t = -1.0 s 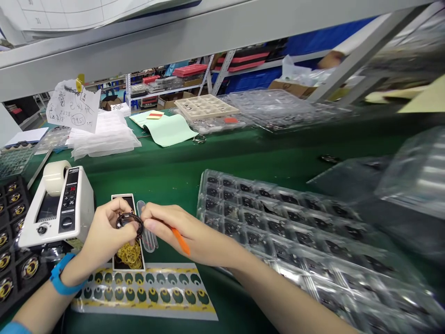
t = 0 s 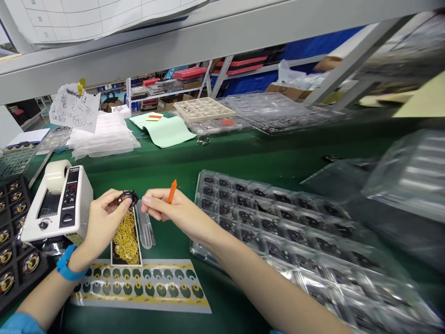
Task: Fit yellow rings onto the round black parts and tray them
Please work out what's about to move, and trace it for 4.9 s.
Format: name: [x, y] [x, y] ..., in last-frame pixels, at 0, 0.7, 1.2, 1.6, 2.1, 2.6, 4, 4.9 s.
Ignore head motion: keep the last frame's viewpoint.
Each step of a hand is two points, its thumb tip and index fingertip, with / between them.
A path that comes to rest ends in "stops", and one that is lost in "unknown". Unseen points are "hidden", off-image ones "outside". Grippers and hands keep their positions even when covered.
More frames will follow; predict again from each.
orange plastic pry stick: [172, 193] [186, 200] [182, 195] [160, 196] [161, 212] [161, 211] [157, 211] [139, 174]
round black part: [127, 199] [160, 187] [161, 186] [139, 206] [133, 222] [133, 223] [129, 229] [152, 190]
left hand: [132, 199]/[135, 202] [94, 259]/[97, 259] [61, 253]/[59, 262] [93, 230]/[90, 249] [128, 220]/[124, 236] [128, 219]/[125, 235] [148, 236]/[147, 218] outside
right hand: [137, 196]/[147, 215] [151, 204]/[153, 206] [157, 196]/[153, 197] [142, 205]/[147, 214] [147, 217]/[153, 229] [145, 214]/[153, 226] [140, 224]/[140, 229] [139, 176]/[141, 180]

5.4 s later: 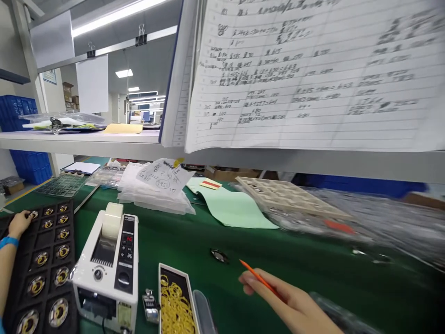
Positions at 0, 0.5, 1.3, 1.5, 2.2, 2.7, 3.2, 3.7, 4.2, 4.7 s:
orange plastic pry stick: [263, 281] outside outside outside outside outside outside outside outside [293, 333]
round black part: [31, 215] [82, 230] [235, 295] [227, 288] [241, 299] [226, 292] [231, 310] [228, 308] [237, 313] [235, 307]
left hand: [36, 211]/[34, 212] [86, 228]/[76, 229] [234, 301]/[224, 271] [228, 293]/[216, 264] [259, 314]/[225, 274] [236, 293]/[218, 267] [257, 324]/[235, 300] [253, 315]/[229, 294] outside/[240, 296] [236, 329]/[236, 292]
right hand: [242, 275]/[250, 296] [307, 312]/[284, 329] outside outside outside/[287, 329] outside/[242, 315] outside/[313, 305] outside [258, 317]/[250, 319] [254, 321]/[257, 333]

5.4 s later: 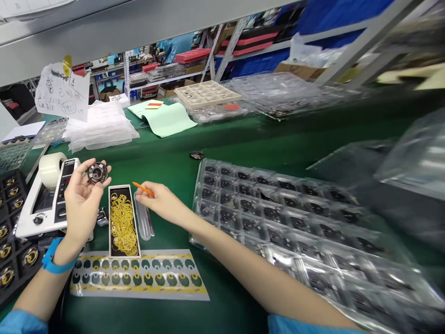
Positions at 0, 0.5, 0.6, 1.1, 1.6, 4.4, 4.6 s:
orange plastic pry stick: [144, 189] [187, 175] [181, 175] [227, 156] [213, 169] [352, 223] [242, 257]
round black part: [97, 173] [103, 177] [105, 179] [108, 178] [117, 183] hidden [152, 223]
clear compartment tray of small dark parts: [289, 227] [288, 226] [286, 221] [251, 213] [247, 216] [260, 220] [260, 220]
left hand: [105, 180]/[96, 163] [112, 182]/[103, 166] [114, 182]/[105, 167] [113, 179]/[105, 167] [122, 186]/[115, 172] unknown
right hand: [136, 196]/[137, 200] [190, 183]/[196, 177] [183, 185]/[187, 179] [228, 165]/[229, 160] [217, 174]/[217, 167] [309, 212]/[292, 220] [233, 225]/[195, 210]

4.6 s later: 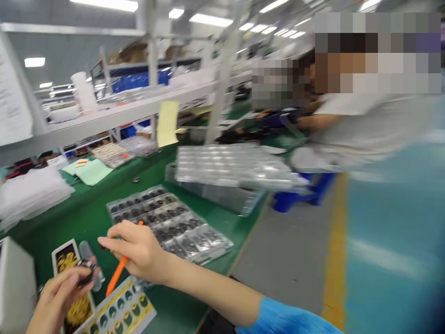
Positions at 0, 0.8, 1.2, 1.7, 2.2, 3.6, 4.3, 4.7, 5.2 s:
orange plastic pry stick: [123, 262] [94, 268] [87, 229] [82, 234] [79, 240] [74, 259] [70, 276] [76, 275] [77, 275]
round black part: [85, 273] [55, 270] [53, 258] [58, 256] [60, 258] [58, 255] [50, 265] [51, 271] [56, 271]
left hand: [76, 272]/[87, 276] [56, 273]/[65, 264] [53, 268]/[53, 241] [57, 266]/[61, 245] [60, 262]/[62, 246] [59, 253]/[56, 249] [52, 266]/[57, 266] [57, 261]/[58, 258] [57, 270]/[62, 259]
right hand: [112, 243]/[98, 244] [69, 250]/[62, 258] [65, 250]/[69, 257] [61, 253]/[65, 259] [66, 250]/[68, 257] [64, 249]/[67, 252] [59, 256]/[59, 258] [59, 261]/[50, 268] [62, 264]/[54, 271]

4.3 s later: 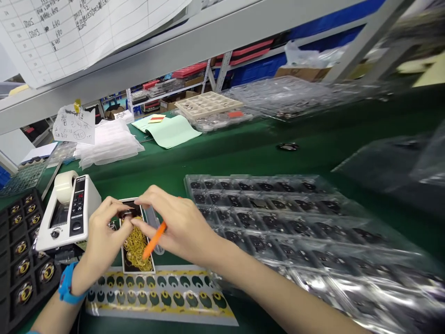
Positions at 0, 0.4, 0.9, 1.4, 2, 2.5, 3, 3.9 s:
orange plastic pry stick: [155, 239] [167, 246] [168, 245] [162, 241] [160, 239] [157, 234] [187, 262] [168, 249]
round black part: [129, 215] [133, 223] [136, 224] [136, 221] [135, 220] [130, 218] [140, 224] [140, 228]
left hand: [129, 215]/[134, 217] [141, 218]/[137, 212] [136, 223]/[140, 214] [134, 220]/[140, 214] [135, 221]/[137, 211] [134, 217]/[132, 218] [144, 219]/[137, 218] [141, 231]/[145, 217]
right hand: [142, 213]/[142, 215] [144, 219]/[134, 222] [147, 224]/[136, 225] [144, 220]/[136, 218] [143, 216]/[139, 217] [140, 221]/[136, 217] [145, 236]/[145, 235] [147, 229]/[142, 225]

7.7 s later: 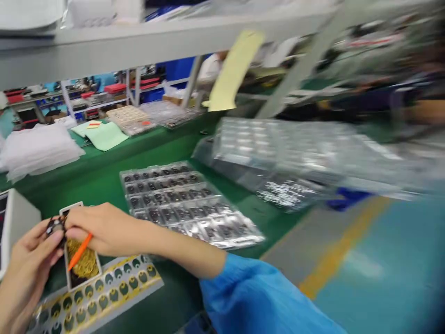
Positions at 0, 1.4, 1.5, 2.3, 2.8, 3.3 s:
orange plastic pry stick: [81, 250] [96, 223] [97, 222] [85, 213] stops
round black part: [57, 228] [64, 241] [65, 239] [61, 231] [65, 238] [67, 234]
left hand: [69, 236]/[64, 223] [9, 332]/[15, 321] outside/[3, 329] [24, 270]/[14, 307] [61, 244]/[57, 268] [62, 238]/[55, 263]
right hand: [66, 239]/[73, 240] [61, 251]/[82, 244] [63, 248]/[84, 241] [65, 228]/[82, 230] [67, 231]/[84, 235] [65, 230]/[84, 233]

